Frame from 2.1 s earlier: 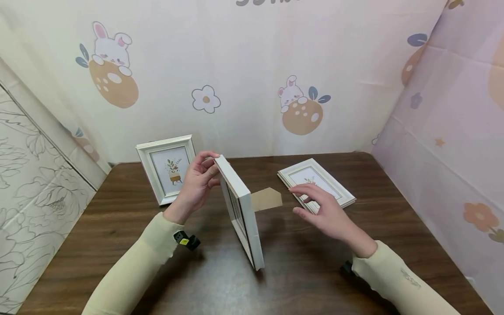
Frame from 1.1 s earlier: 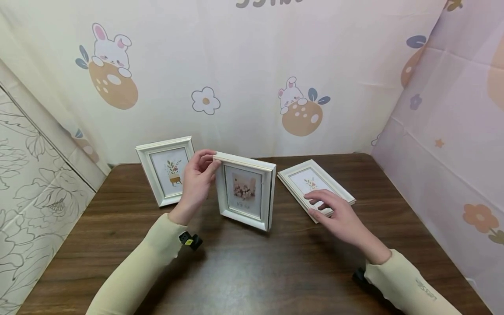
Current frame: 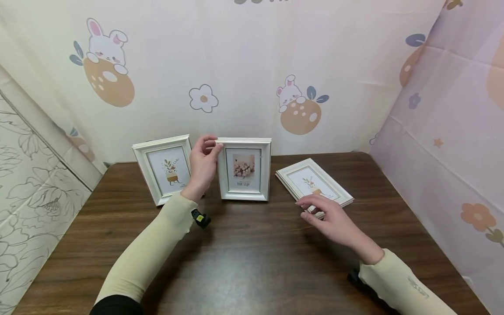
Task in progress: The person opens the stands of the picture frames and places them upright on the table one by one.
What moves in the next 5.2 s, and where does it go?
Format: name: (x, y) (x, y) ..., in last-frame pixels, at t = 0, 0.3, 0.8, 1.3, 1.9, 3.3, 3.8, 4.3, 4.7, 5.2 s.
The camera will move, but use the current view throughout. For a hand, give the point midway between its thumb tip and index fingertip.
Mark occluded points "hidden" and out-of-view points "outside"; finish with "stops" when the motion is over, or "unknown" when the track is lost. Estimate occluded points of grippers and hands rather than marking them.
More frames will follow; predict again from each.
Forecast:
left hand: (226, 141) (225, 140) (223, 143) (223, 141) (218, 156) (218, 164) (221, 167) (234, 180) (229, 184) (227, 187)
right hand: (307, 210) (308, 212) (309, 212) (311, 212) (322, 188) (328, 148) (323, 148) (319, 159) stops

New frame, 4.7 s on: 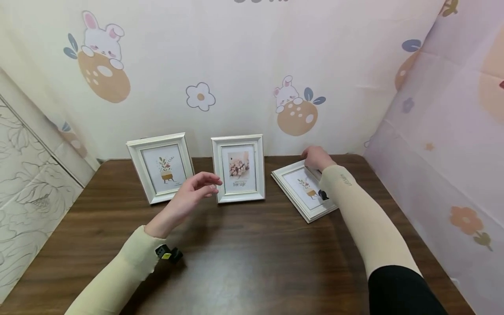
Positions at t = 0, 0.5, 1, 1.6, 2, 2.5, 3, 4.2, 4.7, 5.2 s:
white picture frame with potted plant print: (307, 188) (308, 187) (312, 185) (316, 185) (320, 185) (321, 184) (320, 189) (324, 192) (322, 195) (319, 198)
left hand: (224, 183) (222, 186) (218, 187) (210, 188) (205, 186) (199, 186) (197, 187) (218, 202) (231, 209) (239, 207)
right hand: (313, 160) (312, 159) (319, 155) (326, 151) (333, 150) (344, 150) (349, 157) (363, 159) stops

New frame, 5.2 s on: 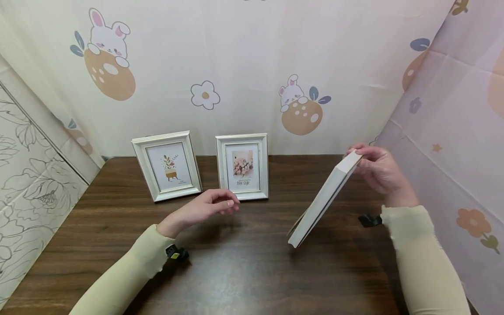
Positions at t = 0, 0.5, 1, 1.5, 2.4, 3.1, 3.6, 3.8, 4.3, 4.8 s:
white picture frame with potted plant print: (325, 199) (324, 200) (323, 203) (321, 206) (320, 206) (322, 210) (327, 216) (326, 215) (331, 211) (331, 205)
left hand: (243, 206) (261, 218) (281, 235) (296, 233) (295, 236) (288, 230) (285, 226) (284, 225) (277, 227) (268, 227)
right hand: (366, 158) (363, 159) (360, 158) (357, 159) (357, 160) (358, 163) (358, 168) (358, 167) (364, 165) (369, 165)

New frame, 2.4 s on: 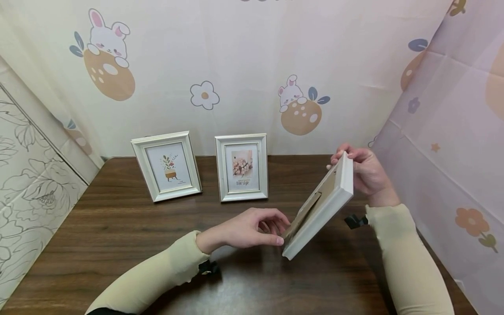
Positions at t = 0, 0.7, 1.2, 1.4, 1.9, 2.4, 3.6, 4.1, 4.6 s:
white picture frame with potted plant print: (319, 206) (321, 209) (326, 215) (325, 215) (330, 211) (330, 205) (335, 184) (336, 176) (339, 166)
left hand: (294, 235) (287, 229) (285, 226) (283, 225) (277, 227) (268, 227) (241, 216) (228, 215) (218, 216)
right hand: (356, 159) (357, 163) (357, 167) (357, 167) (363, 164) (368, 164) (384, 153) (386, 149) (388, 144)

